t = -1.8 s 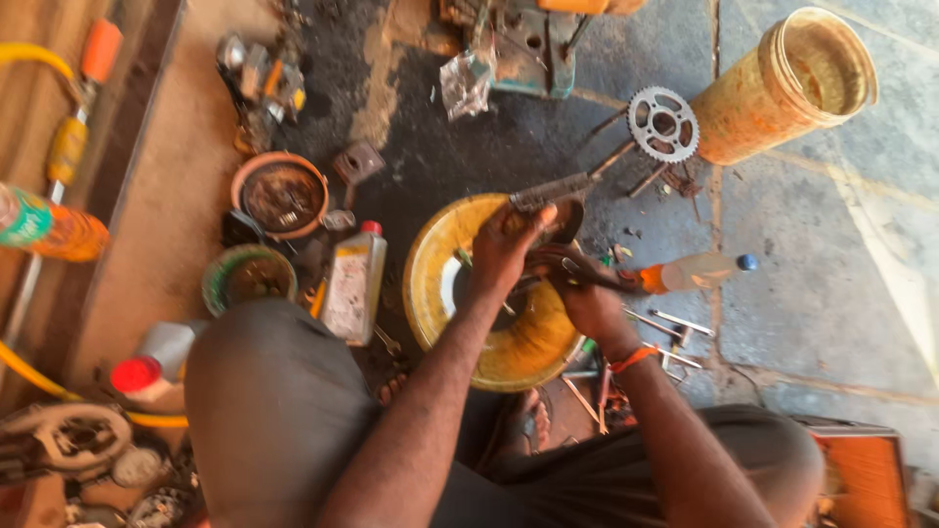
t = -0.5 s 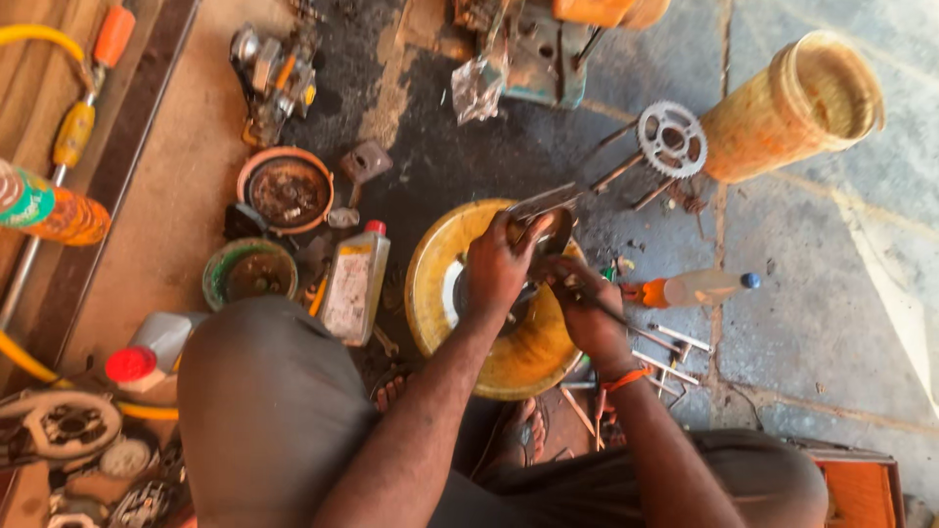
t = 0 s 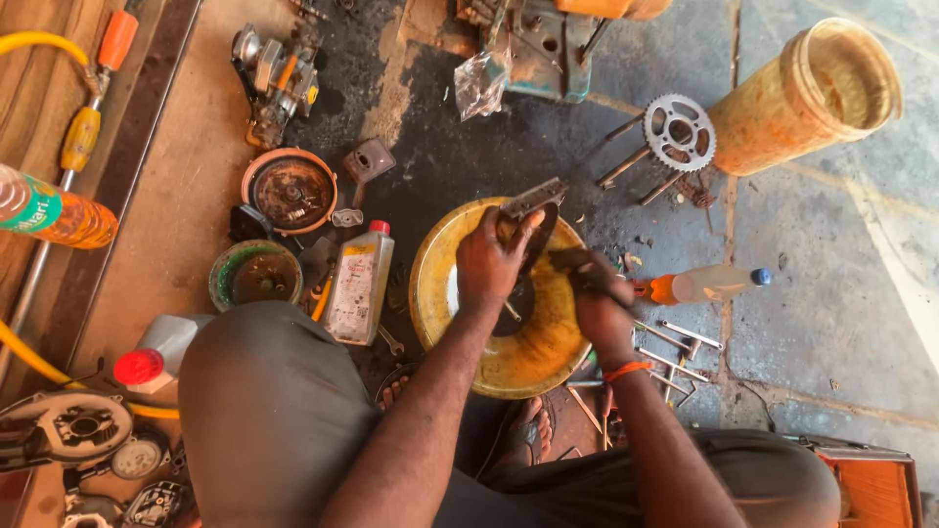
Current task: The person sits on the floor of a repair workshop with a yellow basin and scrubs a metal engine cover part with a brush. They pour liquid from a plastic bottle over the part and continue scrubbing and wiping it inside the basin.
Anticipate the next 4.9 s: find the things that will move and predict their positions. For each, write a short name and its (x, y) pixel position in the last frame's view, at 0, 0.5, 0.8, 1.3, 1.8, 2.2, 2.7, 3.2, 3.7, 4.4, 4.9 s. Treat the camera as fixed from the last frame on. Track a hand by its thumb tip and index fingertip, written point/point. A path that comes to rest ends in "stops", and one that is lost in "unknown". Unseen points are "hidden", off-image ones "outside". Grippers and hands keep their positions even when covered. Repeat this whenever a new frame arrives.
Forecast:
metal engine cover: (533, 220) (507, 226) (497, 218) (525, 238) (524, 242) (528, 240) (516, 234) (512, 233) (495, 213) (497, 230) (480, 259)
black-handled cleaning brush: (594, 279) (506, 325) (612, 275) (573, 309) (560, 334) (559, 327) (552, 324) (542, 305) (581, 296) (599, 287) (554, 286)
left hand: (539, 218)/(509, 219) (464, 195)/(481, 206) (461, 195)/(473, 209) (503, 215)/(513, 243) (508, 219)/(512, 250) (511, 215)/(513, 247) (501, 209)/(505, 239) (496, 224)/(497, 241) (478, 209)/(465, 209) (491, 224)/(490, 229) (500, 254)/(502, 260)
right hand: (560, 275)/(558, 266) (503, 316)/(505, 311) (577, 270)/(576, 261) (540, 302)/(534, 286) (539, 315)/(525, 295) (538, 311)/(529, 292) (527, 296)/(524, 282) (520, 289)/(517, 277) (556, 287)/(556, 284) (555, 271)/(556, 256) (542, 290)/(540, 269)

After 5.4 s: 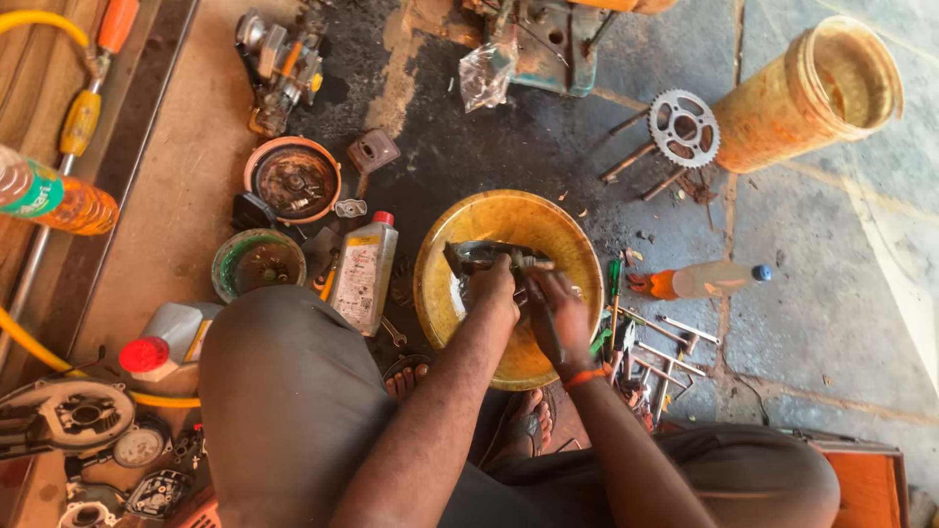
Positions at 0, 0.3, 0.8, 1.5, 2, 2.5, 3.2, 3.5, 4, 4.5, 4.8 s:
metal engine cover: (489, 260) (499, 249) (559, 218) (508, 276) (497, 299) (498, 284) (506, 292) (499, 245) (510, 242) (542, 238) (545, 236)
black-handled cleaning brush: (541, 305) (593, 289) (631, 277) (568, 283) (548, 305) (521, 307) (582, 306) (585, 282) (514, 308) (549, 303) (529, 315)
left hand: (501, 250)/(503, 259) (516, 252)/(515, 257) (551, 269)/(536, 242) (547, 295)/(523, 282) (489, 304)/(454, 301) (484, 271)/(458, 274) (495, 224)/(495, 265) (509, 215)/(497, 222) (510, 214)/(504, 211) (526, 213)/(519, 222) (525, 213)/(518, 223)
right hand: (552, 293)/(544, 274) (566, 277)/(558, 273) (602, 251)/(593, 248) (525, 260)/(521, 257) (535, 291)/(540, 291) (523, 301)/(525, 280) (563, 297)/(551, 265) (563, 258)/(555, 265) (505, 302)/(503, 296) (530, 289)/(516, 266) (529, 293)/(519, 270)

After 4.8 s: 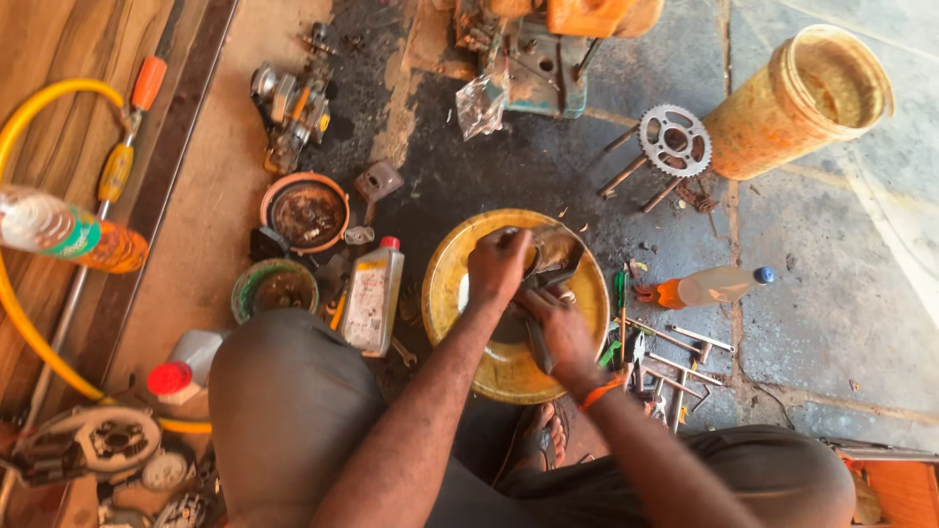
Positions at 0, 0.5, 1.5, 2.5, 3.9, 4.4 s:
metal engine cover: (546, 252) (560, 254) (562, 255) (529, 235) (551, 253) (532, 230)
black-handled cleaning brush: (536, 330) (562, 322) (574, 324) (564, 325) (561, 317) (588, 292)
left hand: (524, 231)/(519, 241) (545, 239)/(535, 239) (550, 241)/(542, 244) (516, 228)/(514, 225) (556, 245)/(544, 246) (529, 228)/(520, 222)
right hand: (534, 308)/(523, 286) (559, 304)/(545, 281) (567, 309)/(557, 289) (541, 310)/(542, 320) (551, 303)/(547, 284) (538, 294)/(534, 286)

